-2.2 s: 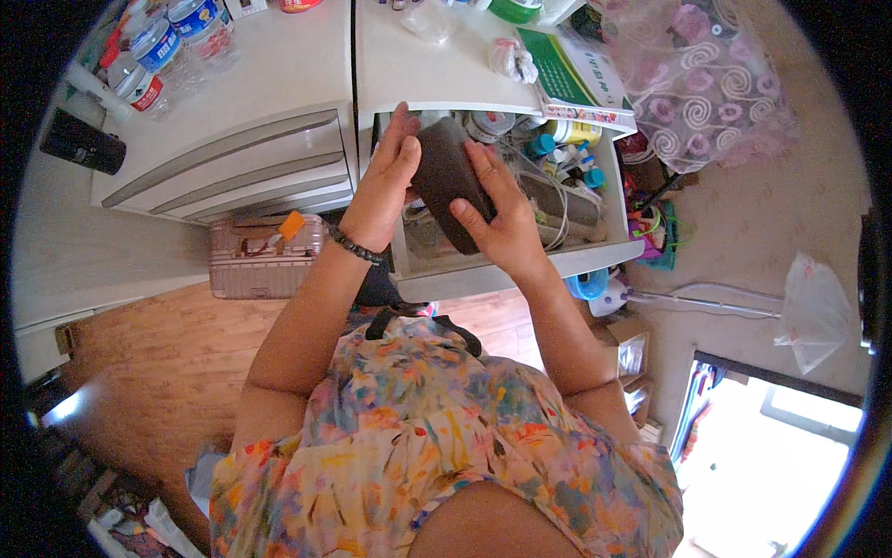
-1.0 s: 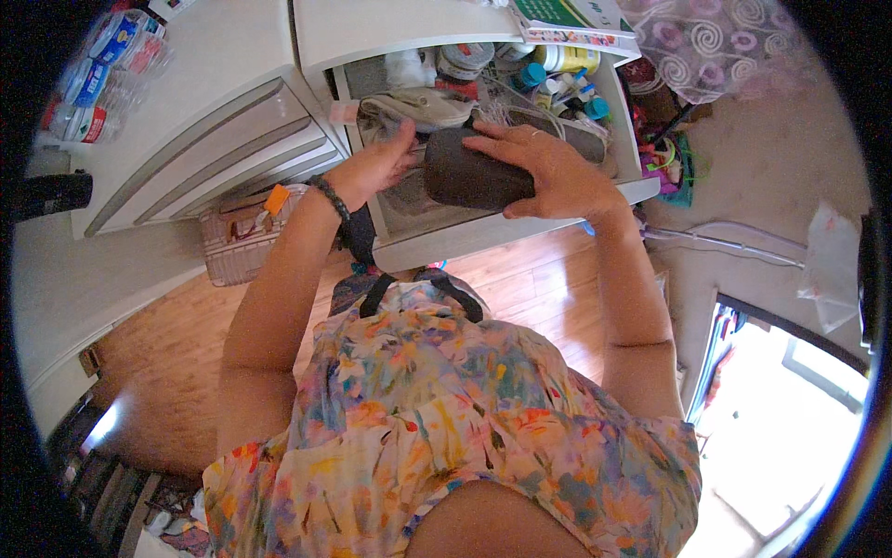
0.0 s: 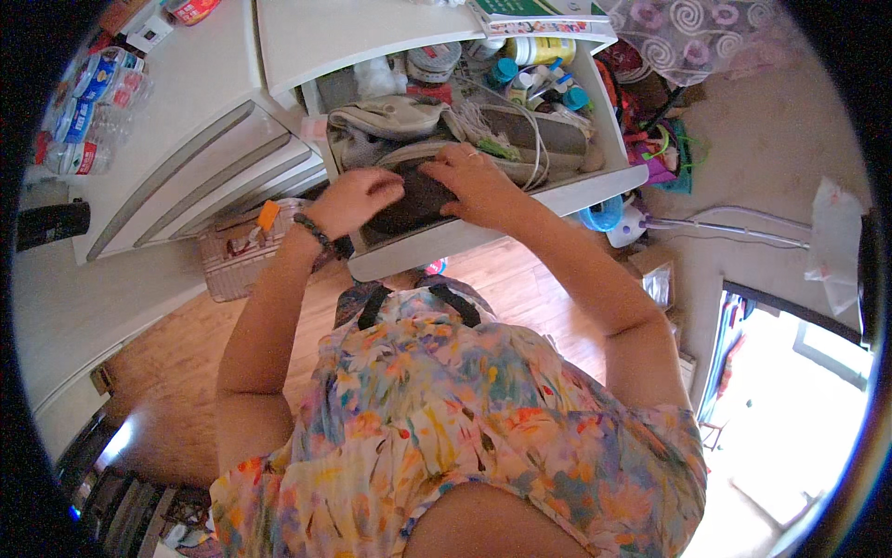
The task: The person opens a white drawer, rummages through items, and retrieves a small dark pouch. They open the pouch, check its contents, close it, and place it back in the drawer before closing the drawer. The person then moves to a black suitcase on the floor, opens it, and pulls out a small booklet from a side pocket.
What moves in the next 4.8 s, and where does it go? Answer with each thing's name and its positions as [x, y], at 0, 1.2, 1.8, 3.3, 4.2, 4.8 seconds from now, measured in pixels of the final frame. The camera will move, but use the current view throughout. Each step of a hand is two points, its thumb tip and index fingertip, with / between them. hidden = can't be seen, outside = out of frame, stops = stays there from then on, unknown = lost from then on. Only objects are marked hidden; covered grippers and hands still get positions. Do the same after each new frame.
white drawer with bottles and cables: [481, 151] [481, 151] [481, 151] [475, 136] [449, 71] [448, 73]
small pink box: [314, 127] hidden [434, 88] hidden hidden hidden
left hand: [400, 198]/[397, 185] [353, 129]/[336, 96] [435, 126]/[430, 74] [352, 103]/[342, 69] [319, 213]/[306, 185] [350, 284]/[345, 266]
right hand: [446, 209]/[424, 178] [470, 175]/[463, 155] [494, 153]/[505, 115] [503, 174]/[485, 178] [467, 69]/[457, 60] [460, 108]/[455, 109]

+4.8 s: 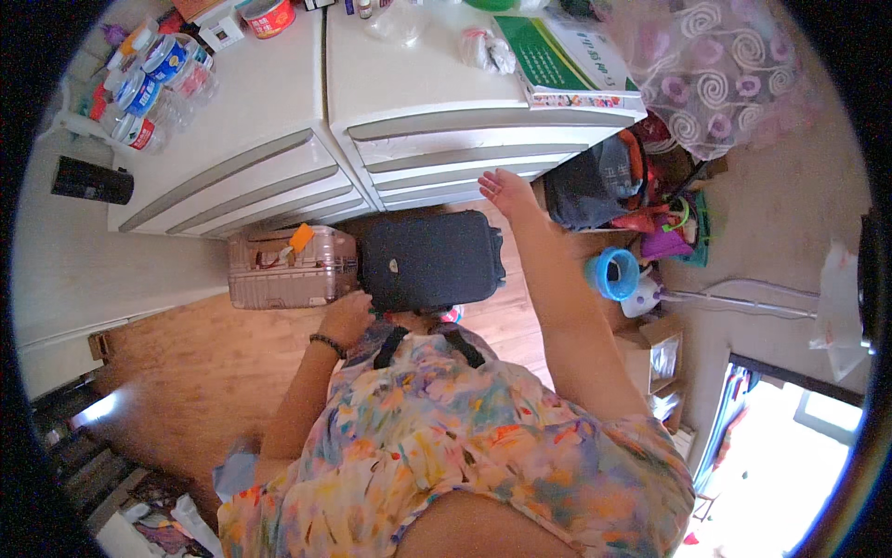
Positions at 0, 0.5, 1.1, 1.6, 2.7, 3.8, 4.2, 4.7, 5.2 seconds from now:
white drawer with yellow box: [477, 163] [479, 166] [479, 171] [491, 167] [473, 192] stops
left hand: [370, 316]/[369, 298] [373, 347]/[371, 328] [378, 343]/[376, 327] [374, 346]/[370, 333] [339, 327]/[340, 321] [490, 429]/[511, 411] [508, 427]/[521, 432] [423, 395]/[431, 374] [363, 407]/[361, 393]
right hand: [497, 169]/[492, 168] [486, 171]/[480, 169] [489, 185]/[487, 182] [487, 171]/[479, 179] [482, 365]/[481, 367] [515, 423]/[490, 399] [505, 442]/[513, 421] [484, 434]/[467, 427] [490, 396]/[481, 393]

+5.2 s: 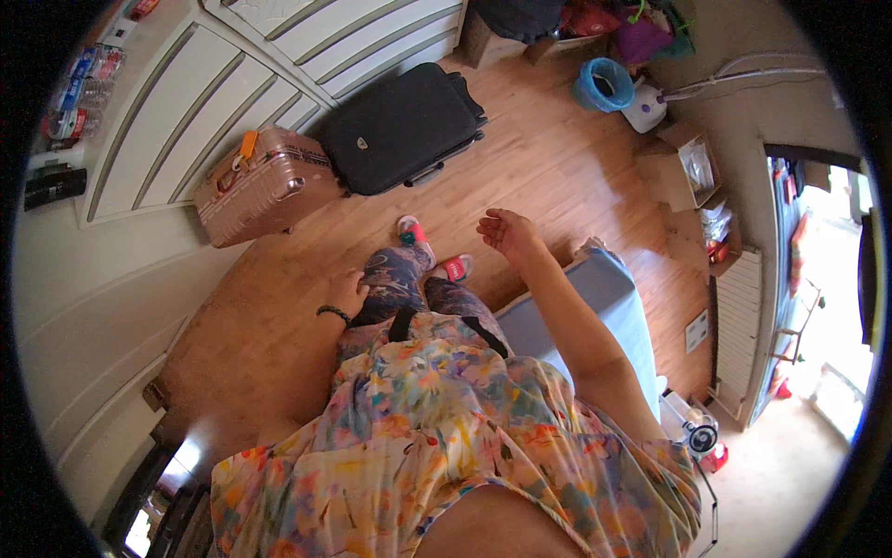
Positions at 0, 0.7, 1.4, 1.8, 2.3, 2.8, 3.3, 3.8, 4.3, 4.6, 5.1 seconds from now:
black fabric suitcase: [401, 128] [401, 128] [402, 132] [390, 123] [390, 123] [387, 120] [395, 128] [403, 129] [407, 134] [438, 133] [454, 153]
left hand: [366, 287]/[360, 273] [394, 275]/[389, 267] [438, 322]/[429, 310] [442, 309]/[434, 302] [449, 311]/[439, 302] [438, 297]/[428, 293] [303, 103]/[315, 105] [300, 112]/[314, 119] [306, 121]/[321, 127] [331, 128]/[351, 128] [350, 152]/[373, 150]
right hand: [498, 210]/[488, 212] [446, 171]/[445, 177] [446, 145]/[446, 151] [420, 65]/[417, 66] [387, 33]/[384, 47] [399, 47]/[399, 56] [408, 82]/[409, 93] [429, 188]/[432, 190] [435, 176]/[435, 178] [480, 163]/[483, 167] [496, 189]/[496, 192]

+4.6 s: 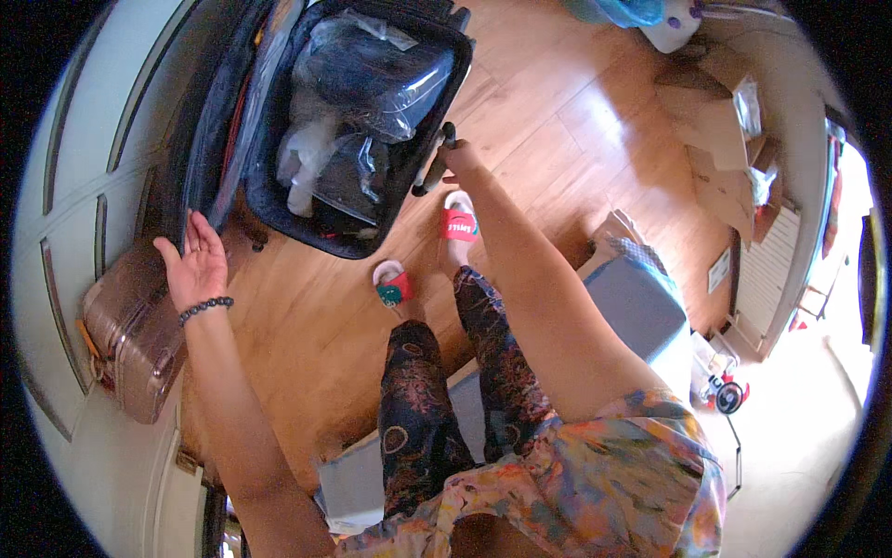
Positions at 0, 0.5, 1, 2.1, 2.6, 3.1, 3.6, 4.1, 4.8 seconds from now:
black fabric suitcase: [348, 123] [386, 152] [432, 190] [465, 262] [484, 320] [494, 339] [484, 322] [462, 326] [470, 359]
left hand: [155, 239]/[186, 214] [195, 280]/[228, 252] [244, 316]/[279, 286] [340, 350]/[368, 323] [404, 407]/[428, 393] [434, 443]/[424, 420] [408, 421]/[384, 420] [404, 428]/[378, 427] [386, 435]/[384, 433]
right hand: [435, 146]/[442, 148] [470, 178]/[471, 179] [509, 218]/[506, 218] [485, 341]/[488, 312] [426, 378]/[410, 358] [430, 408]/[428, 379] [442, 405]/[429, 384] [444, 365]/[420, 350] [438, 359]/[411, 357]

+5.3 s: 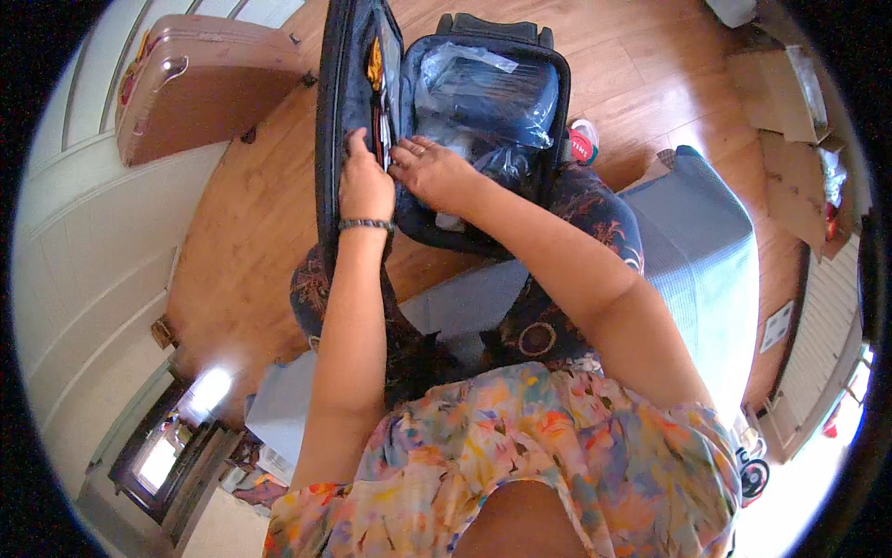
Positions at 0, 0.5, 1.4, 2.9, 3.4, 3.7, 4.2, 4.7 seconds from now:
small illustrated booklet: hidden [360, 112] [361, 123] [362, 115] [356, 141] [356, 143] [356, 143] [384, 140]
left hand: [372, 161]/[359, 136] [360, 107]/[348, 109] [347, 148]/[342, 124] [360, 147]/[359, 136] [347, 176]/[349, 155] [344, 175]/[342, 155] [343, 171]/[329, 149] [382, 189]/[375, 181]

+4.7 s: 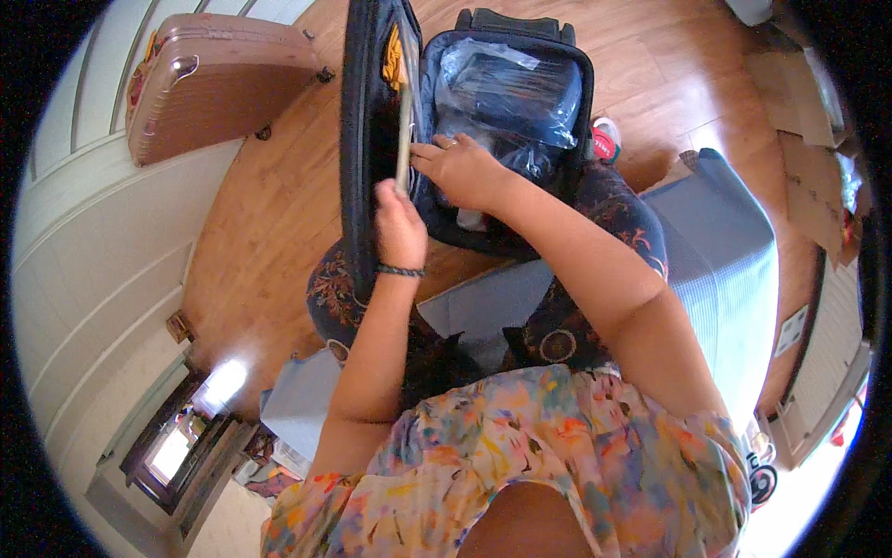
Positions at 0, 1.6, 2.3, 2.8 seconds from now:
left hand: [402, 191]/[395, 181] [356, 191]/[359, 182] stops
right hand: [439, 177]/[417, 161] [466, 188]/[455, 180] stops

